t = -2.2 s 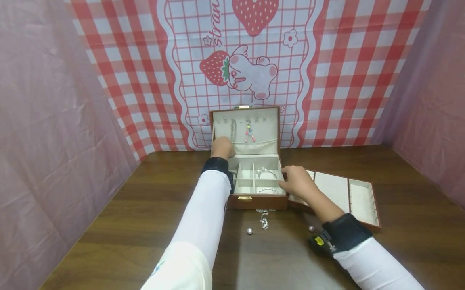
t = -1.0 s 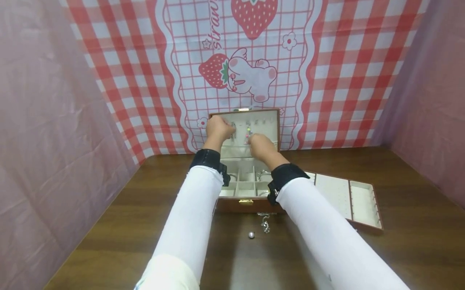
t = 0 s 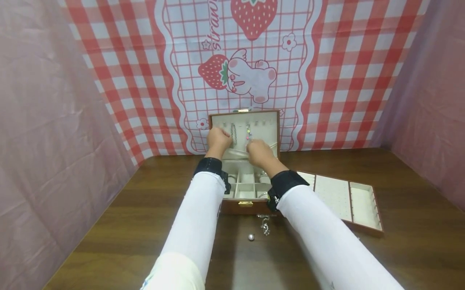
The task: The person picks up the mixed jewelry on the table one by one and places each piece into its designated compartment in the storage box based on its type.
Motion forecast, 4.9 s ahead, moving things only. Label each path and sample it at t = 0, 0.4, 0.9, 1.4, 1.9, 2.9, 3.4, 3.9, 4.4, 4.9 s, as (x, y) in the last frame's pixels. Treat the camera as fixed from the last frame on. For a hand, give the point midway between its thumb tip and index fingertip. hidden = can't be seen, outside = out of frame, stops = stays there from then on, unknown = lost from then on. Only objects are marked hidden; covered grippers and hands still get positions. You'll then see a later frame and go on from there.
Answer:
left hand: (233, 139) (234, 142) (236, 143) (239, 146) (242, 160) (246, 195) (254, 212) (257, 225) stops
right hand: (255, 155) (256, 157) (255, 152) (258, 156) (270, 170) (279, 199) (274, 213) (273, 223) stops

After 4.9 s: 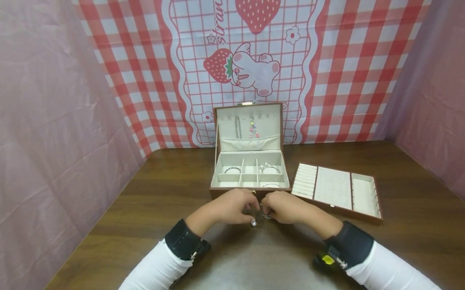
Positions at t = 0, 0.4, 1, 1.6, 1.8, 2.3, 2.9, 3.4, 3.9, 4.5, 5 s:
silver necklace with bar pendant: (267, 214) (268, 208) (268, 196) (280, 198) (287, 187) (266, 207) (258, 214) (276, 188) (278, 189) (252, 198) (265, 209)
left hand: (260, 214) (260, 208) (271, 205) (271, 204) (271, 199) (262, 180) (270, 179) (272, 187) (260, 174) (263, 176) (271, 185)
right hand: (274, 212) (272, 202) (274, 180) (310, 148) (306, 151) (277, 190) (267, 181) (286, 164) (300, 160) (278, 193) (270, 186)

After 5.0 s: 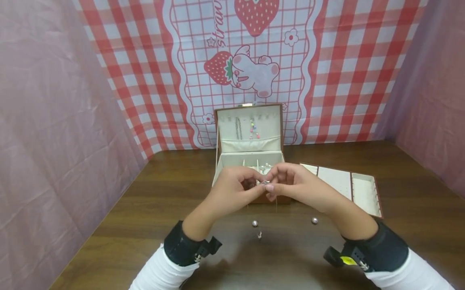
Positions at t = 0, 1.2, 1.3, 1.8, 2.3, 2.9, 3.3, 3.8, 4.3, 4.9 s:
silver necklace with bar pendant: (265, 208) (290, 204) (291, 204) (290, 199) (282, 177) (283, 156) (281, 152) (279, 148) (278, 144) (274, 141)
left hand: (271, 185) (221, 165) (220, 167) (222, 178) stops
right hand: (269, 185) (290, 167) (290, 167) (290, 161) (281, 137) (280, 117) (277, 113) (274, 111) (274, 105) (272, 105)

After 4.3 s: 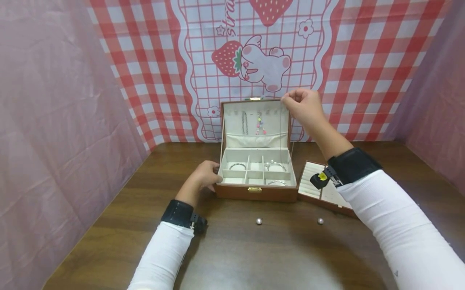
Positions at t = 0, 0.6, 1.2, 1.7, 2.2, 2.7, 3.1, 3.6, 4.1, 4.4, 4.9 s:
silver necklace with bar pendant: (288, 142) (283, 139) (280, 124) (274, 127) (274, 132) (275, 129) (275, 127) (274, 127) (275, 126) stops
left hand: (225, 173) (226, 174) (226, 174) (227, 175) (227, 174) (226, 175) (227, 175) (227, 175) (226, 171) (236, 151) (258, 133)
right hand: (286, 100) (283, 101) (280, 89) (276, 95) (279, 107) (283, 112) (283, 115) (285, 126) (281, 146) (283, 148) (284, 148)

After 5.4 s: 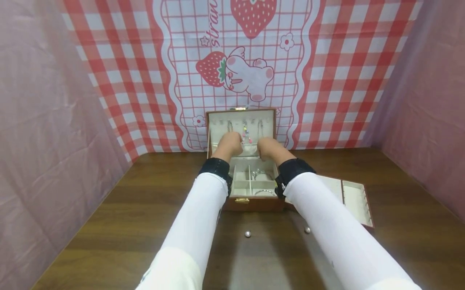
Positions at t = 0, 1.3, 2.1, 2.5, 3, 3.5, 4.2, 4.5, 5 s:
left hand: (244, 146) (244, 151) (242, 153) (242, 153) (241, 154) (242, 155) (244, 150) (249, 149) (256, 171)
right hand: (269, 156) (265, 152) (264, 105) (260, 111) (263, 133) (268, 143) (269, 143) (271, 152) (283, 176)

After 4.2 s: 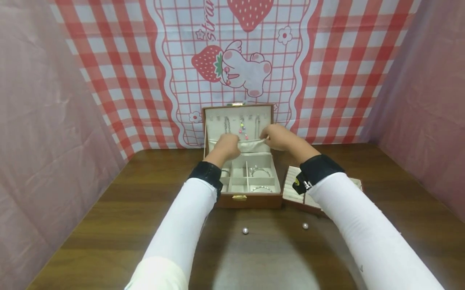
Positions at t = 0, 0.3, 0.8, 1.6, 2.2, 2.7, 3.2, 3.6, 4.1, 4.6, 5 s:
pearl earring: (245, 230) (245, 230) (245, 230) (245, 230) (245, 230) (245, 230) (245, 230) (245, 230) (246, 230) (254, 222) (263, 220)
left hand: (242, 147) (246, 146) (253, 168) (248, 209) (253, 223) (254, 228) (245, 213) (236, 203) (236, 204) (234, 198) (225, 195)
right hand: (267, 140) (269, 149) (280, 174) (291, 210) (291, 220) (288, 222) (261, 230) (248, 232) (252, 231) (257, 224) (267, 221)

